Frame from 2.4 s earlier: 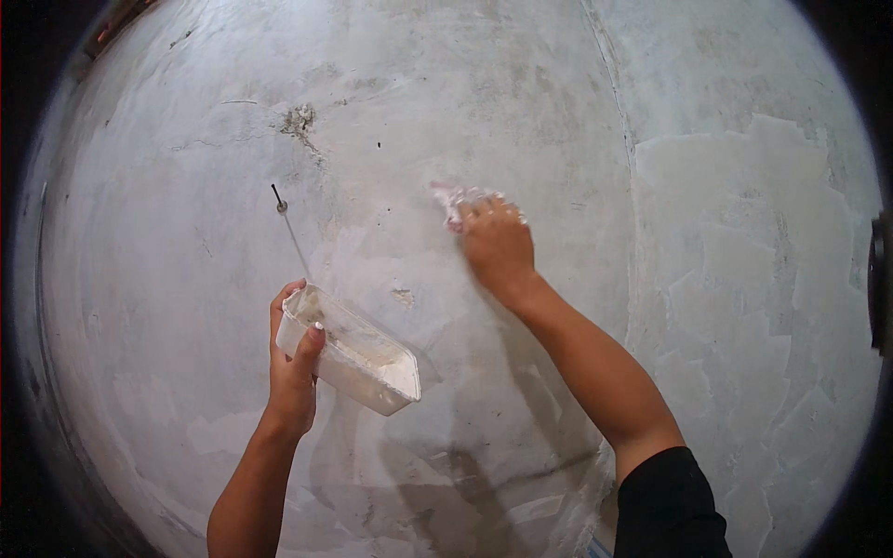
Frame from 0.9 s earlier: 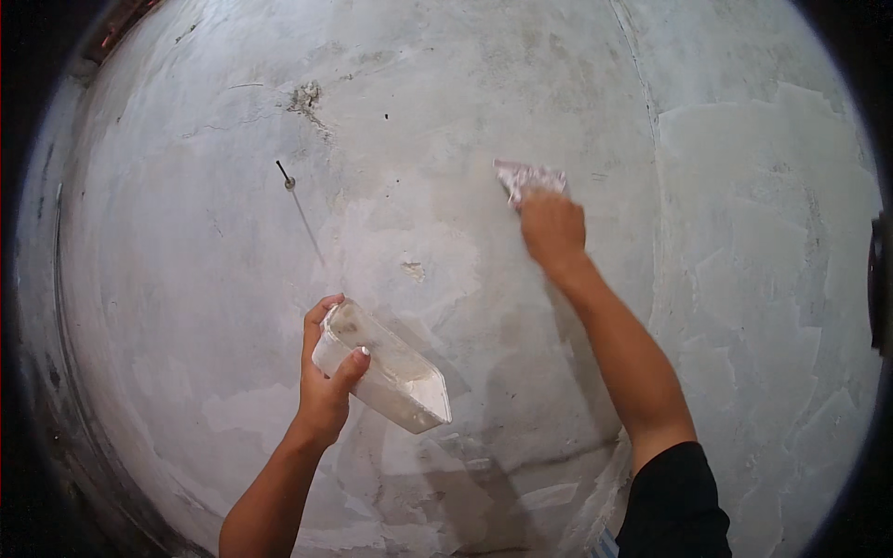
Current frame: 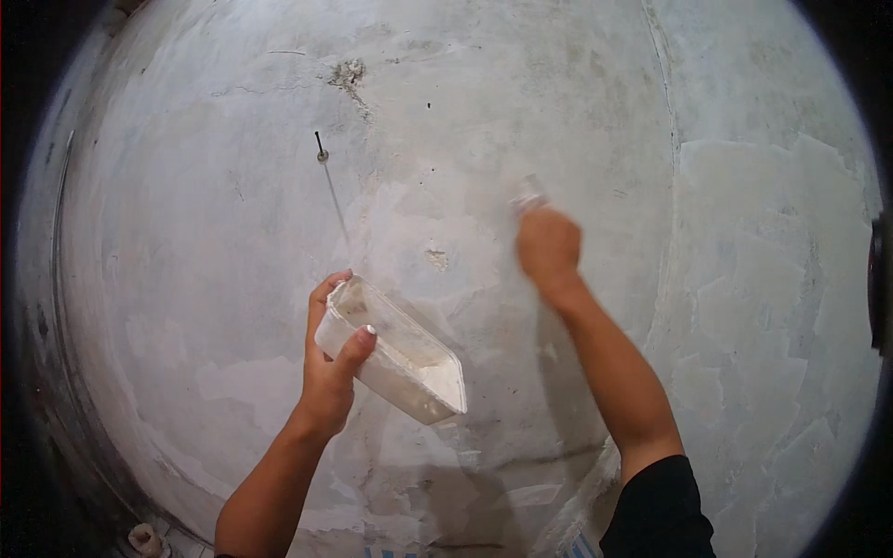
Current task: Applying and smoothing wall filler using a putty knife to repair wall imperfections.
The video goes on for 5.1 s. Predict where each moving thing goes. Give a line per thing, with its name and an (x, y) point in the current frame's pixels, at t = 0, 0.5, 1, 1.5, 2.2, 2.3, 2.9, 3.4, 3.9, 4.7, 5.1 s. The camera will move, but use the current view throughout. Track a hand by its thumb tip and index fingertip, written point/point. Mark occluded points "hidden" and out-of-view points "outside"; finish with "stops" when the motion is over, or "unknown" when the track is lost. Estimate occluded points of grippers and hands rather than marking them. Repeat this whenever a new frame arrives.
clear plastic tub of white filler: (391, 352) (319, 346) (260, 346) (266, 355) (267, 347) (266, 349) (261, 343) (259, 346) (257, 339) (265, 350) (264, 337)
putty knife with dark red grip: (529, 198) (441, 197) (474, 161) (350, 344) (312, 368) (311, 373) (341, 356) (295, 351) (287, 383) (309, 378) (322, 349)
left hand: (373, 329)/(348, 275) (288, 325)/(278, 277) (230, 336)/(235, 290) (232, 345)/(257, 327) (238, 337)/(258, 322) (237, 337)/(257, 323) (230, 339)/(254, 325) (239, 343)/(261, 326) (236, 342)/(262, 321) (235, 344)/(255, 331) (235, 329)/(252, 314)
right hand: (533, 219)/(536, 226) (429, 218)/(438, 220) (474, 180)/(479, 180) (350, 355)/(353, 346) (315, 384)/(311, 369) (318, 392)/(312, 376) (339, 362)/(347, 359) (302, 353)/(312, 340) (289, 377)/(302, 369) (310, 368)/(322, 364) (324, 350)/(336, 342)

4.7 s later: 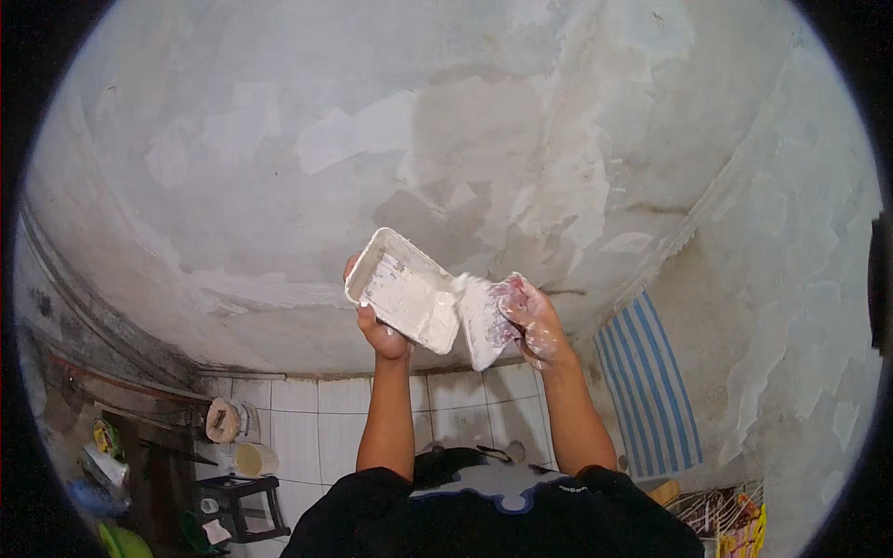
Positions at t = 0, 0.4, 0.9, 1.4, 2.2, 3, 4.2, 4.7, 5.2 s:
clear plastic tub of white filler: (403, 290) (412, 283) (401, 304) (405, 315) (388, 324) (390, 326) (384, 333) (378, 333) (372, 324)
putty knife with dark red grip: (490, 317) (518, 286) (552, 262) (528, 126) (532, 145) (538, 118) (527, 122) (495, 127) (443, 191)
left hand: (359, 304)/(367, 259) (363, 293)/(363, 242) (366, 309)/(352, 264) (380, 326)/(345, 273) (360, 339)/(322, 282) (364, 338)/(331, 276) (357, 346)/(317, 295) (353, 352)/(310, 295) (339, 349)/(300, 291)
right hand: (495, 307)/(494, 288) (532, 295)/(529, 270) (555, 268)/(559, 250) (517, 147)/(517, 136) (545, 138)/(552, 133) (527, 132)/(526, 123) (525, 150)/(518, 138) (507, 151)/(508, 144) (464, 201)/(450, 187)

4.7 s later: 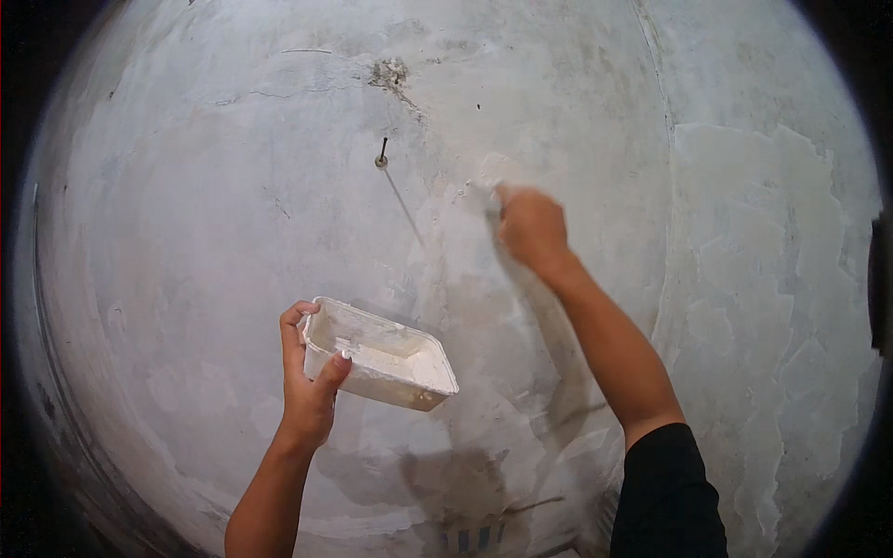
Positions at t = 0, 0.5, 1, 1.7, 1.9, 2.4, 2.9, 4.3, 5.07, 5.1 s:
clear plastic tub of white filler: (380, 356) (374, 346) (381, 354) (419, 349) (411, 346) (431, 344) (415, 346) (465, 326) (455, 330) (453, 329)
putty knife with dark red grip: (488, 194) (452, 256) (590, 163) (597, 223) (518, 254) (556, 196) (525, 221) (514, 85) (517, 98) (508, 98)
left hand: (346, 353)/(314, 305) (330, 343)/(305, 303) (340, 353)/(310, 303) (378, 342)/(343, 294) (364, 338)/(333, 295) (392, 345)/(343, 293) (376, 356)/(314, 306) (453, 317)/(385, 252) (439, 320)/(375, 260) (438, 318)/(373, 260)
right hand: (502, 212)/(502, 210) (471, 264)/(458, 254) (598, 175)/(593, 163) (598, 230)/(593, 224) (526, 264)/(522, 263) (565, 212)/(556, 211) (534, 241)/(525, 221) (531, 112)/(517, 99) stops

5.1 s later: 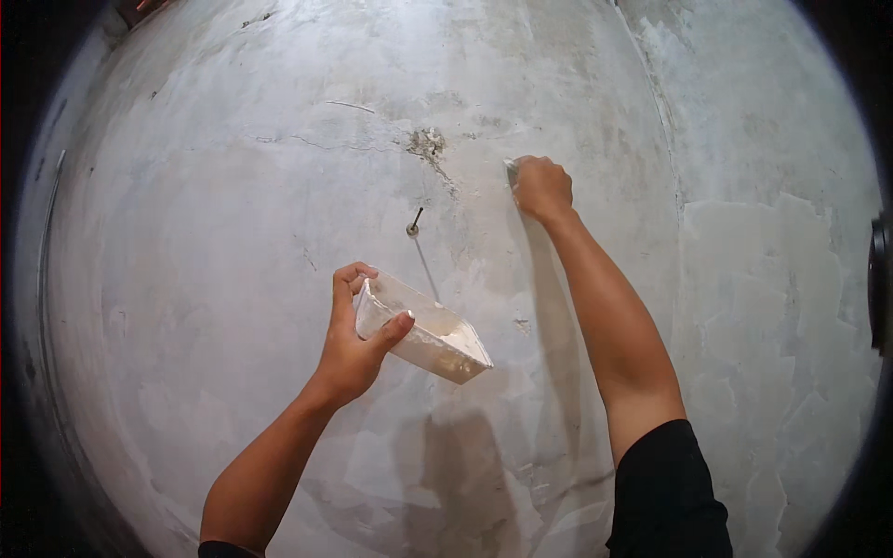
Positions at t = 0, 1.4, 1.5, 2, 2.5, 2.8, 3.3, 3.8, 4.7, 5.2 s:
clear plastic tub of white filler: (423, 329) (423, 280) (424, 277) (419, 283) (418, 288) stops
putty knife with dark red grip: (512, 172) (497, 208) (519, 178) (497, 233) (529, 196) (503, 197) (503, 179) (518, 175) (522, 184) (528, 154)
left hand: (409, 314)/(376, 271) (378, 255)/(374, 241) (375, 257)/(374, 243) (366, 261)/(370, 243) (367, 267)/(372, 243) (364, 276)/(369, 249) (372, 280)/(376, 250) (367, 272)/(373, 248) stops
right hand: (526, 184)/(523, 177) (508, 228)/(501, 212) (520, 204)/(517, 190) (517, 248)/(510, 241) (539, 207)/(535, 200) (517, 215)/(509, 208) (526, 200)/(511, 182) (526, 184)/(523, 178) (535, 201)/(527, 184) (541, 168)/(535, 151)

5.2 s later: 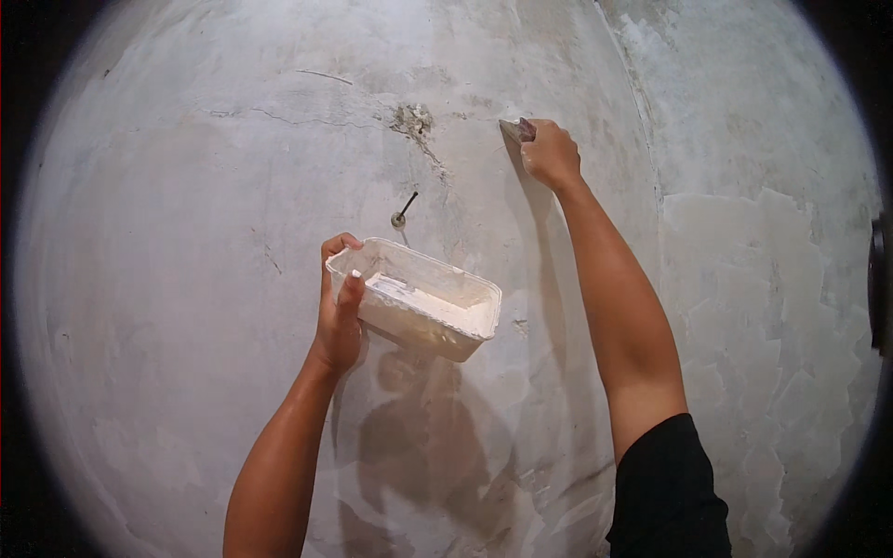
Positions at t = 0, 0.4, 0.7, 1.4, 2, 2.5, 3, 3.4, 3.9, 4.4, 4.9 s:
clear plastic tub of white filler: (416, 297) (410, 298) (417, 296) (420, 296) (415, 295) (407, 296) (408, 297) (411, 298) (416, 296) (378, 337) (316, 396)
putty knife with dark red grip: (518, 134) (448, 203) (539, 148) (526, 143) (570, 185) (501, 196) (518, 194) (470, 181) (534, 181) (448, 166) (491, 220)
left hand: (358, 271)/(360, 244) (347, 274)/(351, 246) (360, 273)/(359, 245) (364, 269)/(365, 241) (359, 266)/(360, 243) (343, 261)/(353, 244) (345, 267)/(350, 245) (350, 267)/(354, 245) (358, 268)/(363, 244) (309, 298)/(318, 268) (269, 389)/(272, 339)
right hand: (533, 149)/(524, 131) (483, 202)/(462, 183) (544, 157)/(542, 147) (539, 167)/(527, 152) (580, 198)/(569, 179) (511, 218)/(495, 203) (531, 212)/(525, 209) (493, 200)/(478, 189) (550, 201)/(538, 182) (470, 183)/(457, 168) (498, 241)/(494, 221)

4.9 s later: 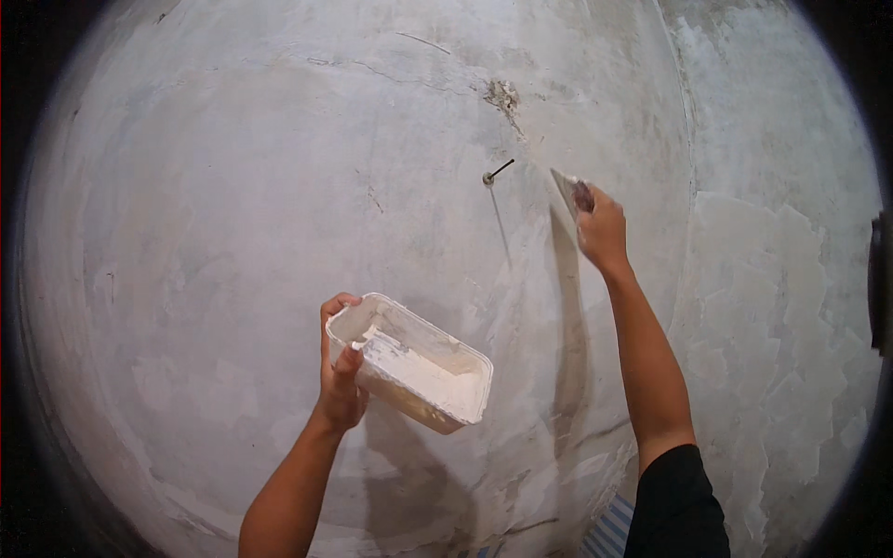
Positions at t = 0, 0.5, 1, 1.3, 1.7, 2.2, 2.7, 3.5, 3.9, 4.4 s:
clear plastic tub of white filler: (410, 363) (400, 405) (440, 503) (399, 398) (397, 397) (403, 417) (379, 442) (352, 416) (362, 398) (333, 405)
putty knife with dark red grip: (572, 194) (468, 326) (540, 468) (498, 406) (488, 424) (505, 429) (481, 497) (468, 477) (449, 460) (410, 450)
left hand: (357, 347)/(356, 302) (357, 398)/(359, 358) (407, 514)/(385, 459) (368, 371)/(360, 360) (368, 369)/(365, 366) (363, 385)/(374, 384) (327, 407)/(349, 408) (309, 409)/(313, 397) (348, 405)/(332, 382) (318, 412)/(304, 385)
right hand: (581, 213)/(574, 196) (483, 336)/(478, 325) (553, 489)/(554, 467) (508, 417)/(504, 405) (498, 432)/(491, 428) (507, 440)/(502, 431) (483, 512)/(482, 507) (487, 474)/(477, 475) (457, 463)/(469, 452) (417, 452)/(430, 448)

